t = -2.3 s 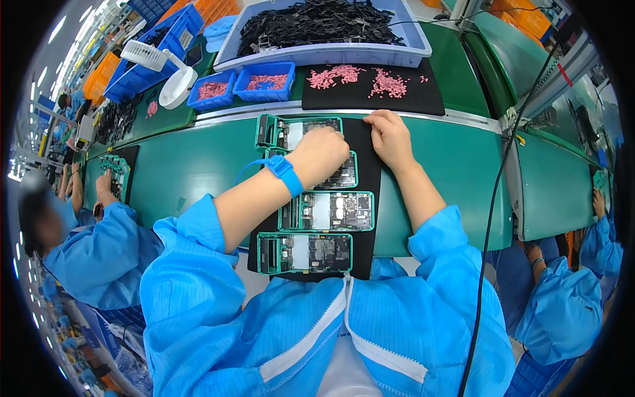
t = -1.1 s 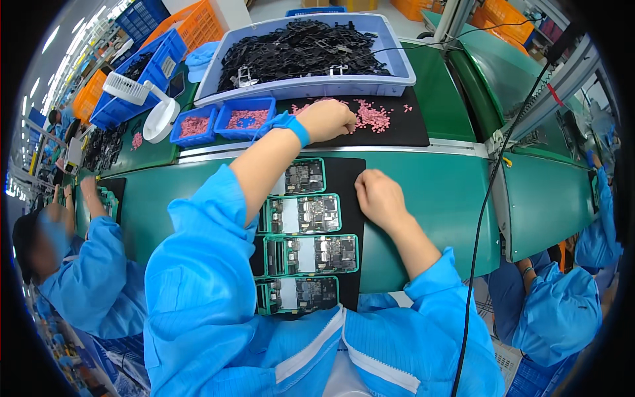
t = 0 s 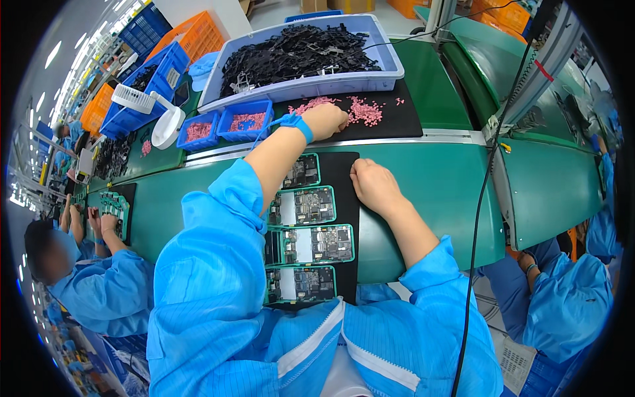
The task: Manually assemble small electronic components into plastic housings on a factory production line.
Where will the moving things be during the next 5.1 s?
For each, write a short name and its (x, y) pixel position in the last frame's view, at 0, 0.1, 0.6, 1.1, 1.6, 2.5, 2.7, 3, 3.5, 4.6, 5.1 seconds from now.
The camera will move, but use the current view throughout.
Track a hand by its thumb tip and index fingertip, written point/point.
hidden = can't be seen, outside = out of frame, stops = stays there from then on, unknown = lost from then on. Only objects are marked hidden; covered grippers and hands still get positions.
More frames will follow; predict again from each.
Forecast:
left hand: (337, 131)/(339, 128) (336, 130)/(337, 127) (330, 162)/(330, 159) (324, 240)/(324, 238) (323, 243)/(323, 241) (308, 252)/(308, 250) (295, 238)/(294, 235) (268, 200)/(270, 197) (286, 128)/(285, 126) (290, 179)/(289, 178) (289, 186)/(290, 184)
right hand: (355, 174)/(358, 173) (355, 174)/(358, 173) (359, 178)/(360, 175) (357, 186)/(358, 185) (358, 204)/(360, 202) (312, 288)/(312, 286) (311, 291)/(306, 286) (317, 289)/(306, 281) (314, 140)/(312, 135) (343, 182)/(344, 180) (320, 206)/(322, 204)

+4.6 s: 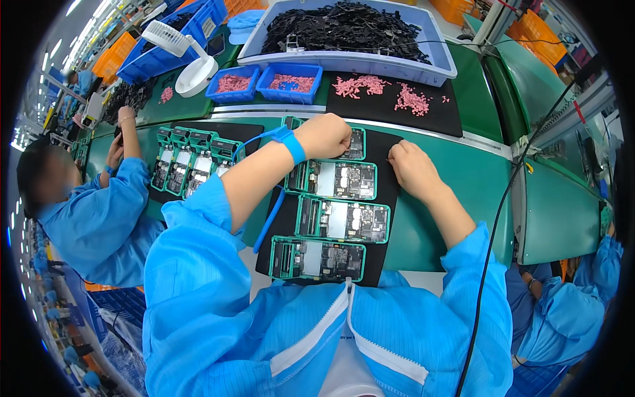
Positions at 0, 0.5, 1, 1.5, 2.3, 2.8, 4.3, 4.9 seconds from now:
black tray with four green phone housings: (330, 201) (330, 201) (330, 201) (330, 201) (330, 201) (330, 201) (335, 204) (495, 211)
black tray with four green phone housings: (200, 165) (200, 165) (200, 165) (200, 165) (200, 165) (200, 165) (207, 175) (202, 170)
left hand: (342, 146)/(339, 144) (339, 153)/(340, 151) (333, 162)/(336, 160) (294, 192)/(307, 178) (133, 332)/(129, 331) (157, 263)/(159, 250) (168, 149)/(155, 151) (174, 144)/(158, 145)
right hand: (393, 160)/(395, 158) (372, 179)/(375, 177) (358, 196)/(358, 194) (357, 196)/(356, 194) (350, 196)/(353, 195) (348, 199)/(348, 198) (403, 153)/(405, 147) (545, 258)/(544, 256)

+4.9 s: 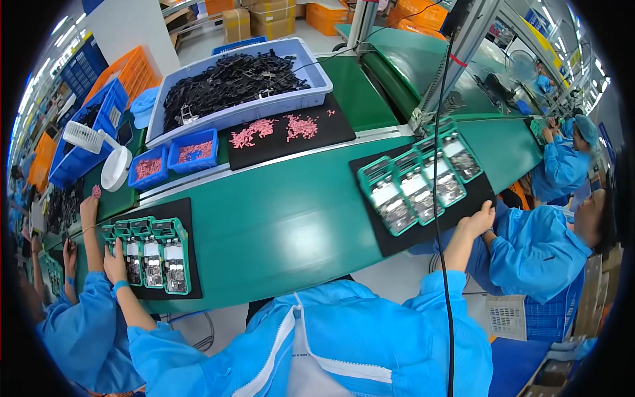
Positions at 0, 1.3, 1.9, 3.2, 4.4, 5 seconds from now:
black tray with four green phone housings: (421, 187) (494, 158) stops
black tray with four green phone housings: (151, 256) (294, 240) (294, 231) stops
left hand: (118, 238)/(106, 243) (301, 333)/(303, 314) (202, 305)/(205, 285) (292, 137)/(292, 134) (314, 155)/(312, 154) (316, 161)/(314, 162)
right hand: (488, 199)/(486, 198) (328, 187)/(328, 174) (291, 139)/(293, 139) (321, 138)/(323, 137) (340, 158)/(341, 159) (343, 161)/(344, 162)

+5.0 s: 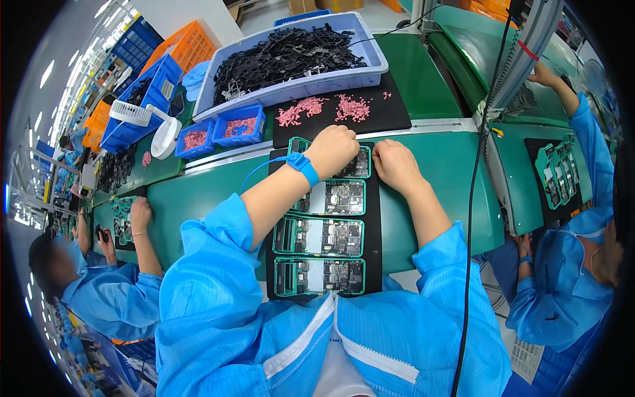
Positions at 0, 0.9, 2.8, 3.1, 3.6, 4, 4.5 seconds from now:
left hand: (346, 152)/(344, 152) (335, 159)/(338, 156) (325, 121)/(326, 119) (327, 127)/(326, 125) (333, 217)/(331, 215) (336, 227)/(332, 226) (329, 243)/(327, 240)
right hand: (377, 155)/(378, 156) (339, 190)/(343, 192) (364, 121)/(366, 120) (368, 131)/(370, 130) (372, 208)/(373, 207) (372, 221)/(373, 220) (340, 273)/(342, 270)

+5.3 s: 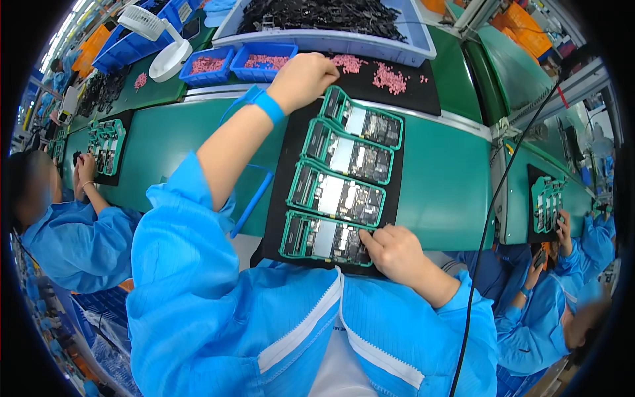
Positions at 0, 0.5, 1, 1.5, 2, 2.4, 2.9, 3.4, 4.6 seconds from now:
left hand: (336, 82)/(335, 80) (329, 71)/(326, 70) (320, 72)/(317, 71) (377, 115)/(376, 116) (390, 127)/(388, 128) (389, 130)/(386, 129) (392, 133)/(393, 132) (384, 132)/(394, 134) (318, 145)/(331, 131)
right hand: (374, 248)/(366, 234) (365, 91)/(366, 88) (337, 64)/(340, 65) (408, 129)/(412, 128) (417, 166)/(416, 164) (419, 168)/(419, 165) (420, 168)/(419, 166) (416, 165)/(418, 165) (376, 175)/(373, 172)

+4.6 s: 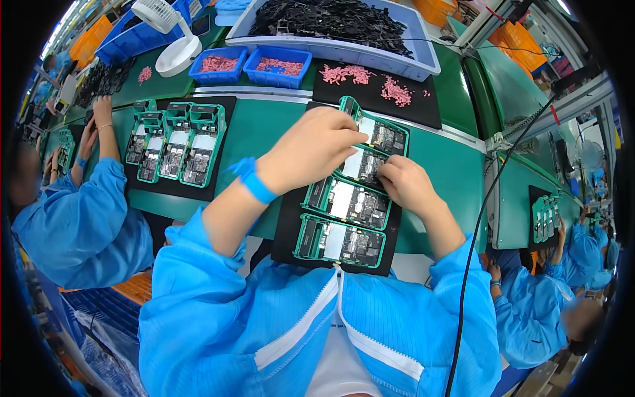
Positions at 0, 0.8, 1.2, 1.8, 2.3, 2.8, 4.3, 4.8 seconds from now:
black tray with four green phone housings: (343, 189) (359, 195) (348, 182) (478, 202) (479, 203) (543, 206) stops
black tray with four green phone housings: (179, 145) (181, 149) (174, 143) (193, 142) (267, 174) (310, 191) (329, 169) (329, 169)
left hand: (347, 151)/(361, 138) (130, 132)/(117, 128) (138, 121)/(127, 122) (155, 117)/(142, 115) (196, 194)/(182, 182) (276, 271)/(276, 254) (356, 68)/(356, 67) (368, 95)/(364, 93)
right hand: (388, 182)/(386, 179) (414, 146)/(412, 153) (400, 132)/(406, 129) (524, 221)/(528, 223) (516, 219)/(528, 228) (435, 192)/(444, 182) (397, 109)/(400, 110) (394, 120)/(397, 119)

